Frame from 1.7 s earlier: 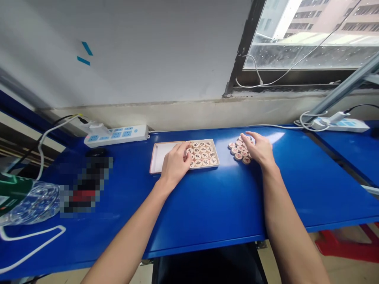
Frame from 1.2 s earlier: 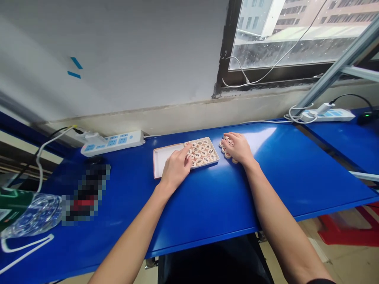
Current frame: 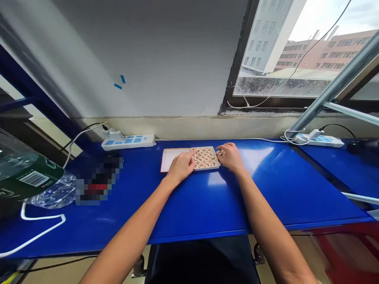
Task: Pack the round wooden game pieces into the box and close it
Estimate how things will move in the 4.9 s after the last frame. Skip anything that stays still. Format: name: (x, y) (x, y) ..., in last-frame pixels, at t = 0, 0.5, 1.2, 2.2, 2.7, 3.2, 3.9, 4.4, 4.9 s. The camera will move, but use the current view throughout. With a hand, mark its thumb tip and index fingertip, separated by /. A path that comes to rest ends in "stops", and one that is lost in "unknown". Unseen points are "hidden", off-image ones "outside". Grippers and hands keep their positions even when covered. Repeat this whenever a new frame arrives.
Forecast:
round wooden game piece: (220, 152) (224, 153) (208, 156) hidden hidden hidden hidden hidden hidden
round wooden game piece: hidden hidden hidden hidden (223, 153) (224, 151) (207, 154) hidden hidden
right hand: (219, 155)/(216, 151) (215, 150)/(214, 148) (207, 154)/(202, 152) (224, 153)/(222, 150) (222, 154)/(220, 151) (222, 153)/(222, 152) (205, 154)/(202, 155) (225, 147)/(223, 144) (218, 150)/(217, 148)

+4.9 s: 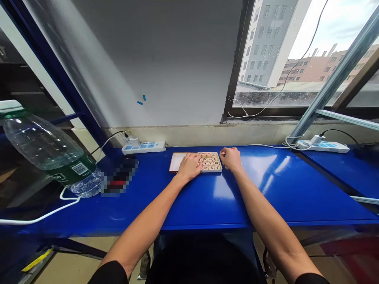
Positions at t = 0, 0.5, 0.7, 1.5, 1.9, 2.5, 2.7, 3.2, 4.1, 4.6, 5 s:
round wooden game piece: hidden hidden hidden (227, 156) (225, 155) (201, 157) hidden hidden hidden hidden hidden
round wooden game piece: hidden hidden hidden hidden hidden hidden hidden (225, 156) (205, 158) hidden hidden
left hand: (201, 163)/(202, 161) (200, 162)/(202, 162) (199, 162)/(202, 161) (200, 163)/(201, 163) (200, 164)/(202, 163) (195, 159)/(198, 155) (197, 161)/(201, 159) (197, 161)/(201, 159) (198, 161)/(201, 159) (204, 164)/(208, 161) (203, 163)/(206, 160)
right hand: (222, 155)/(221, 154) (217, 153)/(217, 152) (214, 156)/(214, 156) (227, 154)/(228, 155) (226, 154)/(227, 153) (202, 159)/(200, 157) (220, 152)/(215, 148) (226, 156)/(222, 154) (205, 160)/(203, 160) (224, 158)/(224, 156) (222, 159)/(221, 154)

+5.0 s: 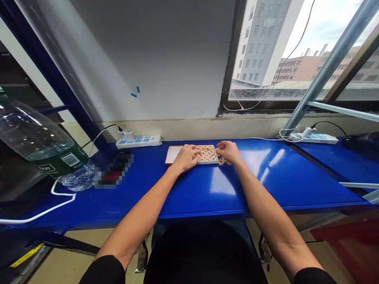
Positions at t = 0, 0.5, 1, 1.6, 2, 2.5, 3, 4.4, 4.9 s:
round wooden game piece: (218, 150) (212, 143) (209, 147) hidden hidden hidden hidden hidden hidden
round wooden game piece: hidden hidden hidden (221, 153) (213, 148) hidden hidden hidden hidden
right hand: (218, 151)/(217, 147) (212, 144)/(213, 143) (208, 147)/(207, 147) (219, 156)/(215, 152) (212, 150)/(211, 147) (224, 147)/(221, 146) (220, 153)/(219, 151) (222, 155)/(222, 152) (218, 153)/(218, 153)

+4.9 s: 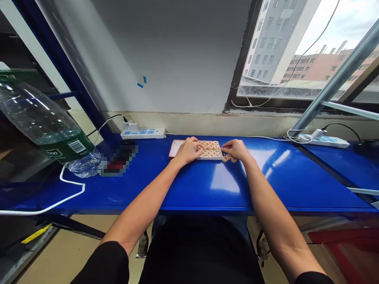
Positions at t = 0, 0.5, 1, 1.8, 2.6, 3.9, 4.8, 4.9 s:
round wooden game piece: (223, 149) (207, 149) hidden hidden hidden hidden hidden hidden
round wooden game piece: hidden hidden (229, 150) (212, 147) hidden hidden hidden hidden
round wooden game piece: hidden hidden hidden hidden (238, 157) (217, 149) hidden hidden
round wooden game piece: hidden hidden hidden hidden (225, 158) hidden (225, 152) (223, 147)
left hand: (202, 150)/(203, 149) (201, 148)/(204, 147) (206, 154)/(210, 153) (203, 151)/(206, 151) (209, 154)/(212, 151) (209, 155)/(212, 151) (205, 150)/(208, 146) (200, 147)/(205, 144)
right hand: (222, 150)/(222, 149) (208, 153)/(205, 151) (229, 149)/(229, 147) (212, 151)/(211, 149) (236, 154)/(238, 153) (219, 153)/(217, 150) (223, 153)/(226, 147) (222, 148)/(225, 145)

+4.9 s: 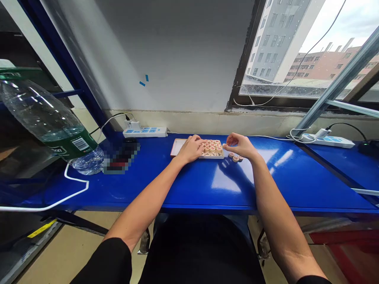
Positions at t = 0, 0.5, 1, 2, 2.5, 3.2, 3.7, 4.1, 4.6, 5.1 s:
round wooden game piece: (225, 146) (211, 145) hidden hidden hidden hidden hidden hidden hidden hidden
round wooden game piece: hidden hidden (231, 153) (209, 147) hidden hidden hidden hidden hidden hidden
round wooden game piece: hidden hidden hidden hidden (241, 157) (223, 144) (219, 146) hidden hidden hidden
round wooden game piece: (235, 159) (235, 159) (235, 159) (235, 159) (235, 159) (235, 159) (235, 159) (233, 157) (230, 153) (221, 146)
left hand: (202, 146)/(206, 143) (201, 148)/(202, 147) (205, 151)/(207, 148) (203, 149)/(208, 148) (203, 151)/(209, 154) (204, 148)/(209, 149) (202, 148)/(209, 149) (205, 150)/(211, 151) (202, 146)/(205, 146) (199, 149)/(198, 153)
right hand: (224, 147)/(228, 144) (209, 147)/(208, 148) (231, 157)/(228, 152) (212, 150)/(209, 149) (237, 151)/(235, 150) (222, 145)/(223, 143) (217, 148)/(217, 149) (230, 160)/(230, 155) (227, 155)/(228, 154) (219, 149)/(220, 146)

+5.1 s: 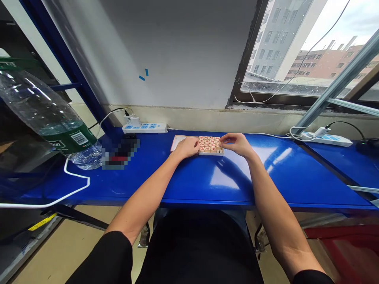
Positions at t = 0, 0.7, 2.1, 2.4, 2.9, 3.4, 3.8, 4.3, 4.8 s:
printed cardboard box lid: (182, 143) (182, 143) (182, 124) (204, 123) (206, 121) (212, 132) (211, 142) (211, 144) (209, 146)
left hand: (198, 145)/(197, 149) (200, 143)/(197, 149) (197, 135)/(195, 136) (205, 130)/(197, 131) (197, 119)/(199, 120) (206, 136)/(202, 137) (202, 141)/(200, 135) (208, 148)/(204, 138) (213, 154)/(206, 138)
right hand: (219, 146)/(220, 143) (218, 141)/(216, 133) (223, 134)/(223, 142) (221, 130)/(224, 124) (221, 132)/(223, 122) (223, 131)/(225, 124) (217, 138)/(220, 135) (218, 139)/(218, 133) (210, 145)/(211, 138)

